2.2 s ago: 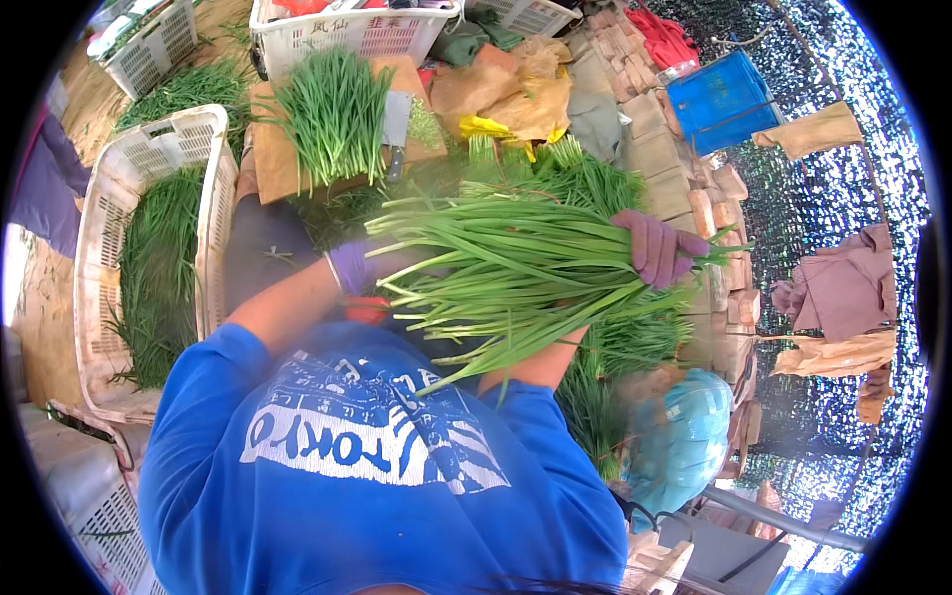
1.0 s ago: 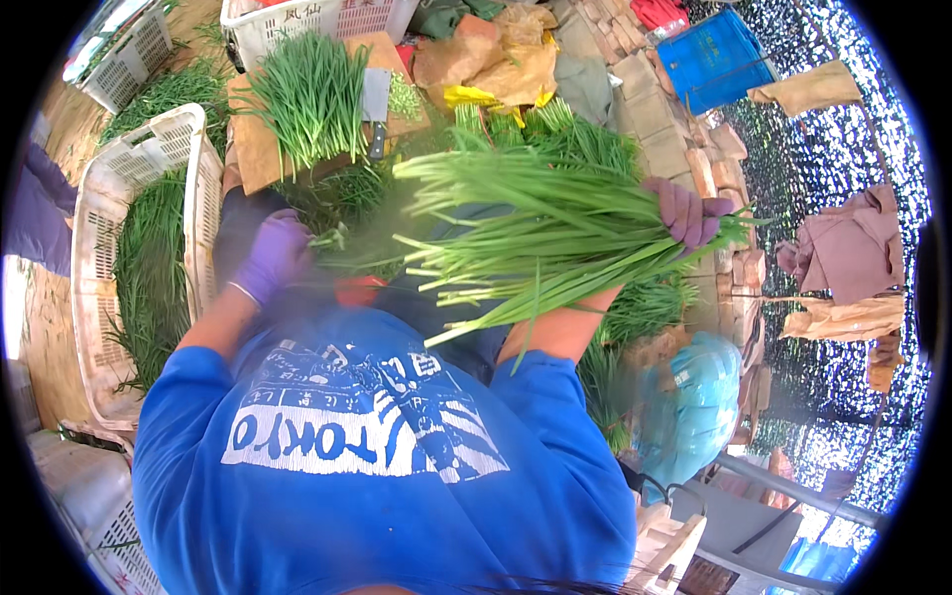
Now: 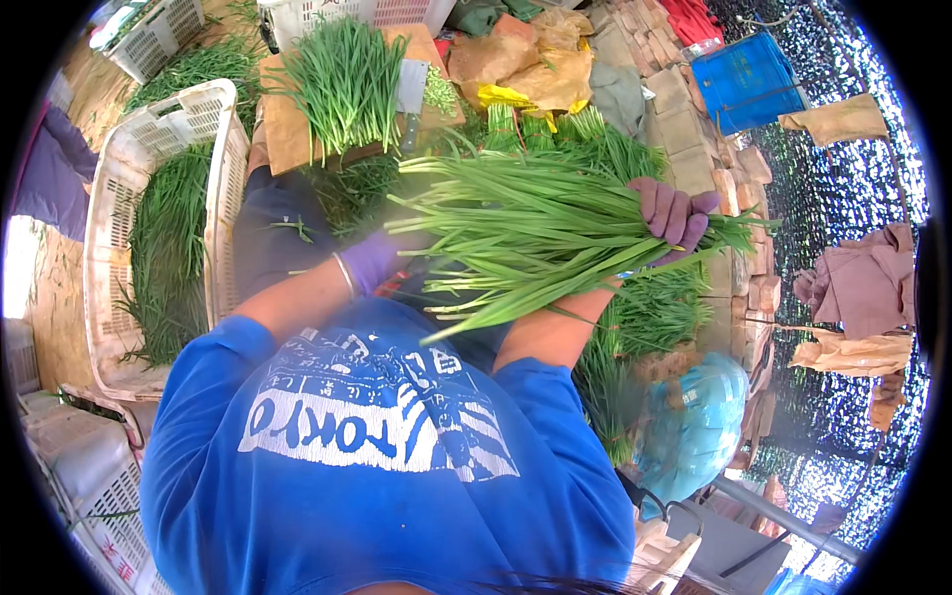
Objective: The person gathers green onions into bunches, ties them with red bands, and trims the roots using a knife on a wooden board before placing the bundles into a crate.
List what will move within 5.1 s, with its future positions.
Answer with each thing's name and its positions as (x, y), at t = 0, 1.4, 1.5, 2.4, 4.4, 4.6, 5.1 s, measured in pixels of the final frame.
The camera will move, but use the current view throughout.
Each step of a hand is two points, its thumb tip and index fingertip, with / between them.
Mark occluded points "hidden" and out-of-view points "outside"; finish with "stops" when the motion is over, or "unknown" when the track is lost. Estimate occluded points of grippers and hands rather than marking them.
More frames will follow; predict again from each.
bunch of long green onions: (550, 231) (560, 241) (559, 241) (570, 251) (581, 239) (570, 227) (581, 239)
left hand: (428, 257)/(441, 250) (428, 295)/(436, 275) (456, 289)/(466, 270) (353, 281)/(354, 267) (434, 270)/(449, 281) (416, 238)/(445, 246) (408, 267)/(420, 245)
right hand: (708, 223)/(719, 199) (719, 246)/(733, 235) (719, 244)/(734, 231) (730, 258)/(719, 279) (751, 237)/(735, 273) (745, 232)/(726, 258) (747, 234)/(724, 274)

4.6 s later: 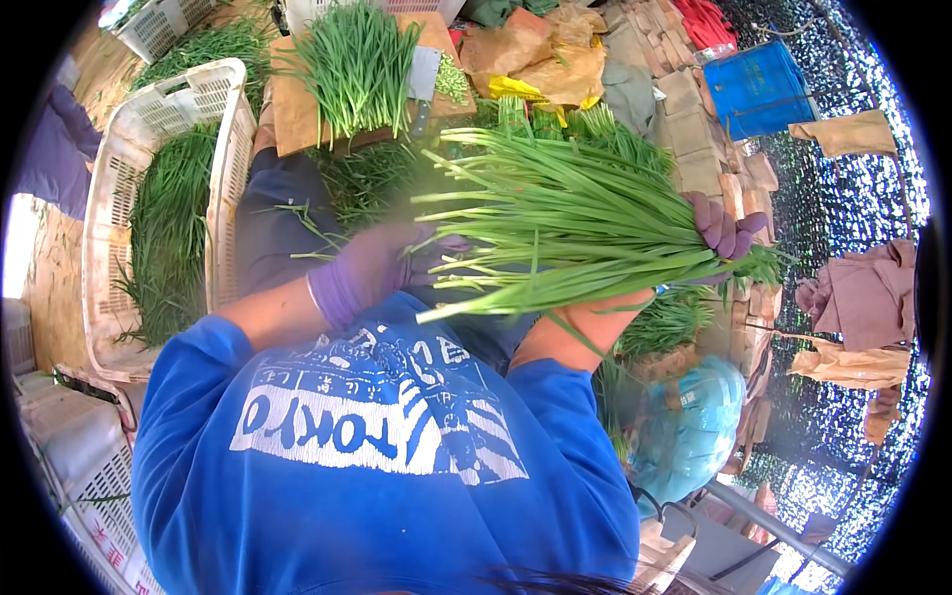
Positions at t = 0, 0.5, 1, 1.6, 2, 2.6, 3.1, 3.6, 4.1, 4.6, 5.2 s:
bunch of long green onions: (580, 220) (590, 233) (563, 233) (573, 223) (644, 105) (577, 18) (570, 28) (579, 39) (570, 42) (558, 54) (565, 54)
left hand: (423, 224)/(453, 234) (414, 254)/(426, 231) (425, 263)/(418, 266) (403, 271)/(397, 266) (407, 203)/(421, 136) (433, 114)/(434, 114) (419, 121)/(444, 114) (414, 139)/(436, 135) (429, 114)/(416, 64) (429, 136)/(435, 130) (391, 190)/(391, 178)
right hand: (755, 235)/(735, 260) (757, 237)/(733, 276) (736, 223)/(713, 258) (747, 211)/(735, 236) (786, 59)/(767, 36) outside outside outside outside outside outside

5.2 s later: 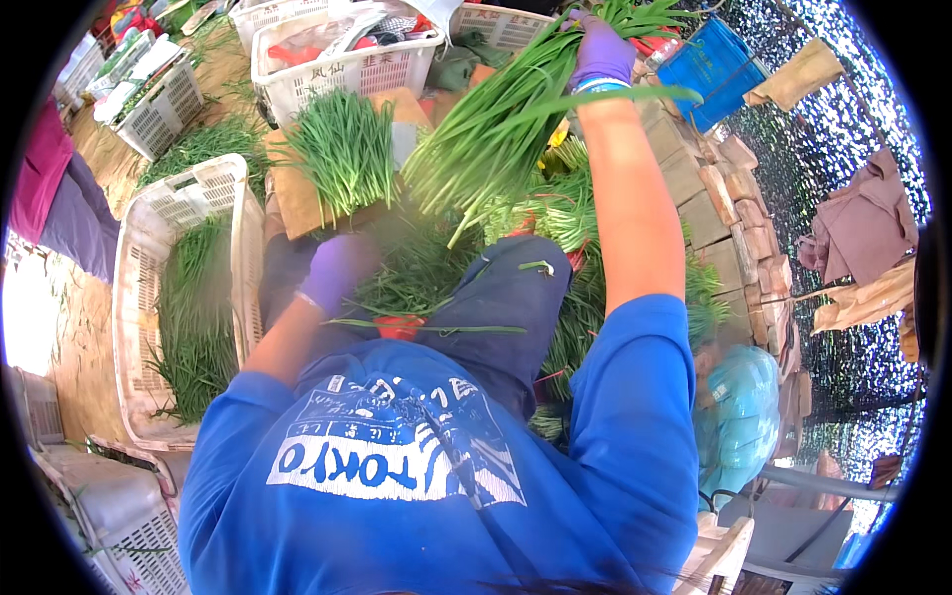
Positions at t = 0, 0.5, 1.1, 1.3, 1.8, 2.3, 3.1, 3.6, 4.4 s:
bunch of long green onions: (521, 104) (479, 108) (468, 102) (495, 104) (507, 114) (498, 107) (499, 123) (518, 127) (499, 139)
left hand: (398, 258)/(396, 247) (411, 211)/(417, 170) (413, 220)/(415, 206) (408, 254)/(403, 252) (403, 232)/(403, 210) (401, 194)/(392, 183) (399, 218)/(396, 210) (357, 260)/(360, 258) (414, 239)/(411, 244)
right hand: (587, 12)/(587, 15) (532, 6)/(523, 4) (492, 6)/(475, 3) outside (581, 20)/(561, 17) (545, 16)/(521, 6) (547, 28)/(533, 26) (595, 44)/(568, 27) (566, 42)/(542, 23)

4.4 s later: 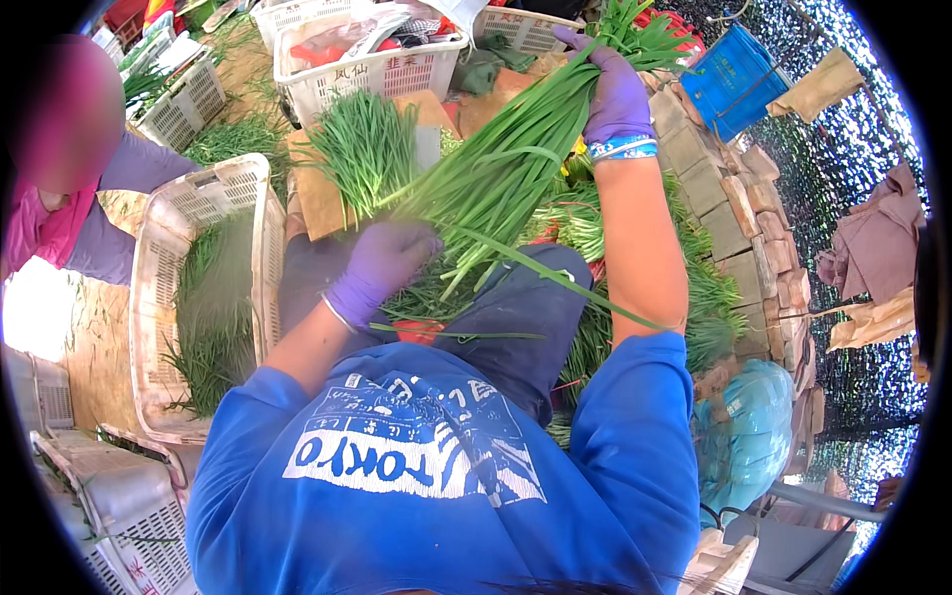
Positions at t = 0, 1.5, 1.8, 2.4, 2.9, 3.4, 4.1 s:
bunch of long green onions: (524, 146) (560, 149) (568, 172) (374, 182) (375, 226) (393, 216) (409, 216)
left hand: (437, 244)/(434, 248) (376, 233)/(359, 229) (382, 296)/(380, 278) (385, 162)/(385, 122) (379, 193)/(392, 167) (415, 202)/(422, 192) (434, 218)/(441, 201)
right hand: (591, 49)/(566, 29) (654, 75)/(632, 61) (657, 99)/(637, 84) (444, 82)/(450, 40) (424, 322)/(405, 286) (400, 313)/(381, 313) (370, 306)/(373, 302)

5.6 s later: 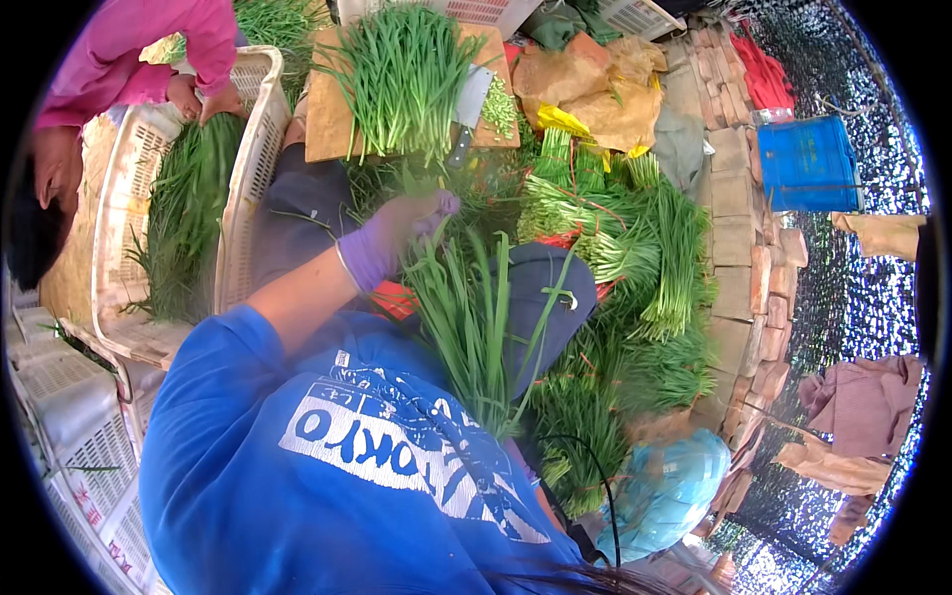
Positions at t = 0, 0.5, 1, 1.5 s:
left hand: (447, 202)/(454, 214) (375, 258)/(418, 212) (463, 254)/(464, 243) (492, 229)/(491, 198)

